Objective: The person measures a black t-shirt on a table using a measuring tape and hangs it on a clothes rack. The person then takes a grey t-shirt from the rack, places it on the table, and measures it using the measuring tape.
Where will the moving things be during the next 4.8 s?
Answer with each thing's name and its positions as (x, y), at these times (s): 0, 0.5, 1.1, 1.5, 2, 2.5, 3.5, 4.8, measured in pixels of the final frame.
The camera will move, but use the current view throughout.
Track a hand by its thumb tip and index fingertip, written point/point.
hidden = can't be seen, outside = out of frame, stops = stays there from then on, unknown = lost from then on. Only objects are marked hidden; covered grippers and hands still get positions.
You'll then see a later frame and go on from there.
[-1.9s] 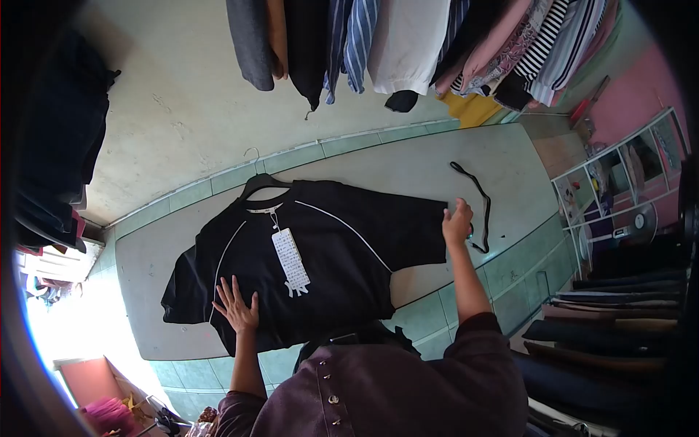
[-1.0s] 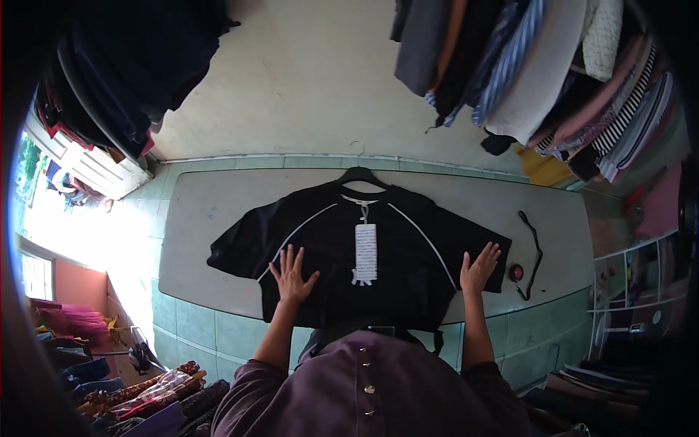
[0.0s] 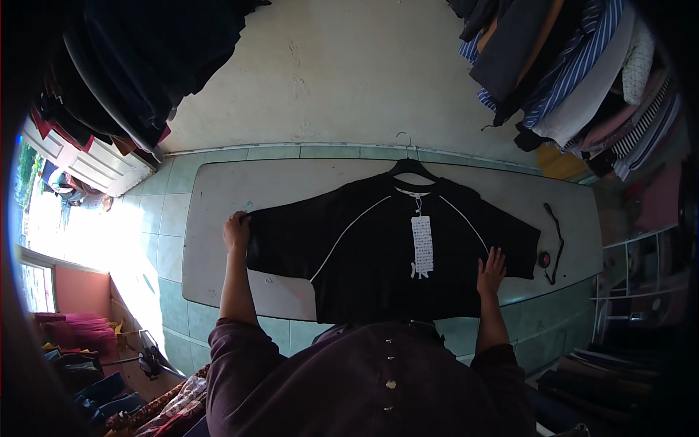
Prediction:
black and pink retractable measuring tape: (544, 259) (544, 259) (544, 259) (544, 259) (544, 259) (544, 259) (565, 285) (400, 261)
left hand: (247, 218)/(245, 214) (320, 307)/(312, 305) (306, 299)/(305, 301) (322, 293)/(308, 279) (348, 229)/(331, 211) (342, 223)/(325, 206) (376, 261)/(356, 242) (325, 253)/(328, 253)
right hand: (480, 260)/(494, 248) (492, 304)/(500, 302) (500, 298)/(498, 297) (504, 282)/(512, 280) (486, 225)/(495, 212) (487, 214)/(498, 199) (572, 282)/(569, 279) (396, 264)/(395, 258)

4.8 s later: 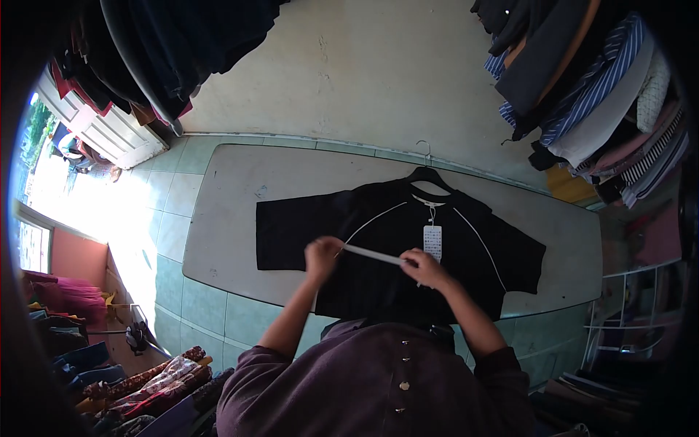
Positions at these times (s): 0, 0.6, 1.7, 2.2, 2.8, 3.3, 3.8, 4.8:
black and pink retractable measuring tape: (408, 263) (445, 247) (481, 244) (517, 249) (553, 259) (547, 263) (550, 262) (488, 251)
left hand: (335, 247)/(337, 247) (256, 214)/(238, 213) (391, 232)/(384, 216) (462, 259)/(463, 243) (460, 259)/(463, 243) (464, 260)/(469, 239) (467, 262)/(475, 243) (448, 248)/(448, 233)
right hand: (404, 265)/(404, 260) (439, 249)/(441, 247) (476, 245)/(478, 241) (510, 249)/(510, 248) (541, 262)/(542, 260) (544, 269)/(547, 251) (546, 267)/(554, 248) (483, 256)/(488, 247)

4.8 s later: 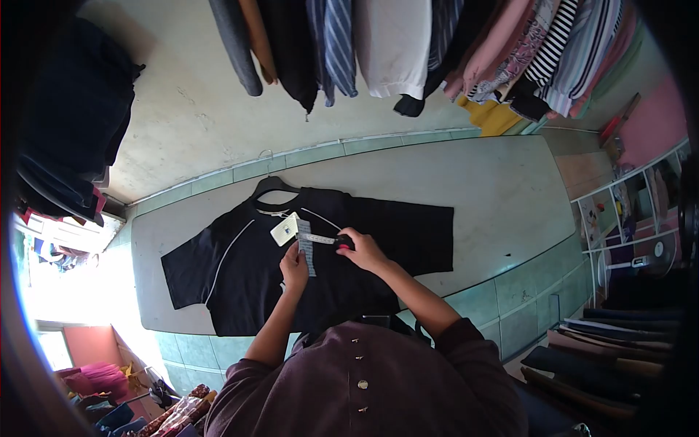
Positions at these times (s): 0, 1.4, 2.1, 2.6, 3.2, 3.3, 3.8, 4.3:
black and pink retractable measuring tape: (344, 243) (478, 271) (472, 293) (460, 283) (454, 285) (453, 286) (452, 285) (464, 290)
left hand: (301, 252)/(295, 237) (328, 255)/(327, 238) (423, 254)/(422, 243) (451, 249)/(448, 252) (451, 215)/(448, 212) (451, 214)/(448, 211) (452, 214)/(448, 211) (363, 235)/(364, 225)
right hand: (339, 251)/(344, 238) (468, 269)/(481, 251) (463, 294)/(472, 280) (458, 281)/(464, 266) (449, 298)/(455, 278) (448, 301)/(454, 281) (448, 299)/(455, 280) (455, 290)/(471, 272)

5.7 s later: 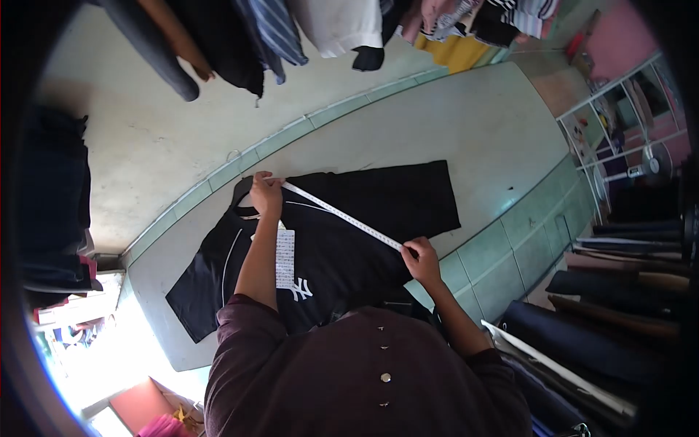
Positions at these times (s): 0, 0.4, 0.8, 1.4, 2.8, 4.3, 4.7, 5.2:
black t-shirt on a hanger: (297, 268) (297, 268) (297, 268) (297, 268) (290, 248) (296, 250) stops
black and pink retractable measuring tape: (411, 252) (419, 257) (418, 258) (420, 257) (414, 284) (339, 284) (365, 257) (400, 232)
left hand: (279, 180)/(269, 175) (280, 180)/(270, 176) (280, 179)/(270, 177) (224, 262)/(211, 258) (239, 344)/(237, 345) (210, 304)/(211, 305) (208, 298)/(206, 299) (207, 298)/(205, 299)
right hand: (403, 248)/(406, 245) (414, 255)/(416, 254) (413, 256)/(416, 254) (405, 256)/(422, 236) (405, 281)/(411, 276) (325, 290)/(328, 284) (357, 261)/(361, 257) (398, 229)/(400, 226)

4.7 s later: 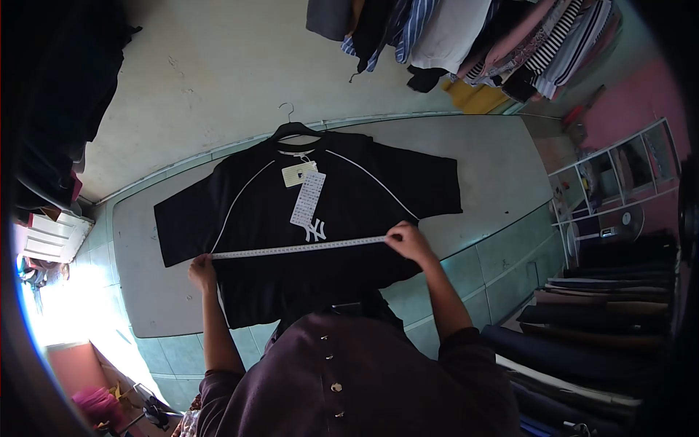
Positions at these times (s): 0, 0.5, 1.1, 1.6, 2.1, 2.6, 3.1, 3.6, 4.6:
black t-shirt on a hanger: (312, 229) (312, 229) (312, 229) (312, 229) (317, 229) (349, 227) (302, 217) stops
black and pink retractable measuring tape: (395, 237) (429, 220) (428, 221) (457, 259) (410, 293) (470, 181) (404, 224) (478, 260) (307, 275)
left hand: (209, 255)/(205, 256) (208, 255)/(204, 256) (205, 252)/(206, 256) (192, 236)/(199, 249) (257, 167)/(248, 155) (241, 239)/(234, 242) (195, 283)/(186, 286) (205, 295)/(186, 277) (297, 286)/(295, 283)
right hand: (387, 239)/(390, 237) (421, 223)/(422, 221) (417, 228)/(423, 220) (442, 258)/(454, 240) (407, 283)/(408, 277) (462, 176)/(464, 178) (389, 220)/(398, 204) (470, 254)/(477, 247) (299, 279)/(303, 272)

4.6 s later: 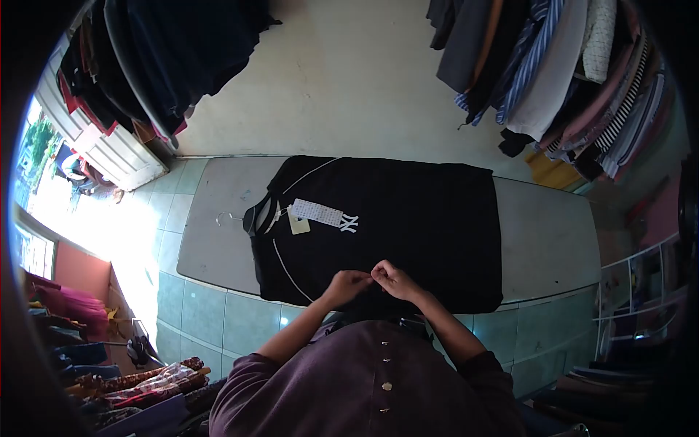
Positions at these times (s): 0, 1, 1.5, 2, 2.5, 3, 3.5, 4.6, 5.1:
black and pink retractable measuring tape: (380, 274) (458, 270) (516, 268) (515, 268) (513, 270) (514, 271) (511, 275) (528, 243) (522, 256)
left hand: (368, 280)/(366, 278) (251, 249)/(248, 255) (248, 248)/(247, 253) (247, 249)/(246, 254) (247, 248)/(246, 254) (246, 247)/(246, 252) (258, 248)/(246, 251) (324, 267)/(305, 250) (266, 249)/(239, 250)
right hand: (374, 273)/(377, 272) (451, 271)/(454, 268) (505, 271)/(510, 269) (505, 271)/(509, 271) (502, 272)/(507, 273) (500, 279)/(508, 271) (498, 285)/(514, 266) (517, 245)/(527, 241) (455, 263)/(473, 254)

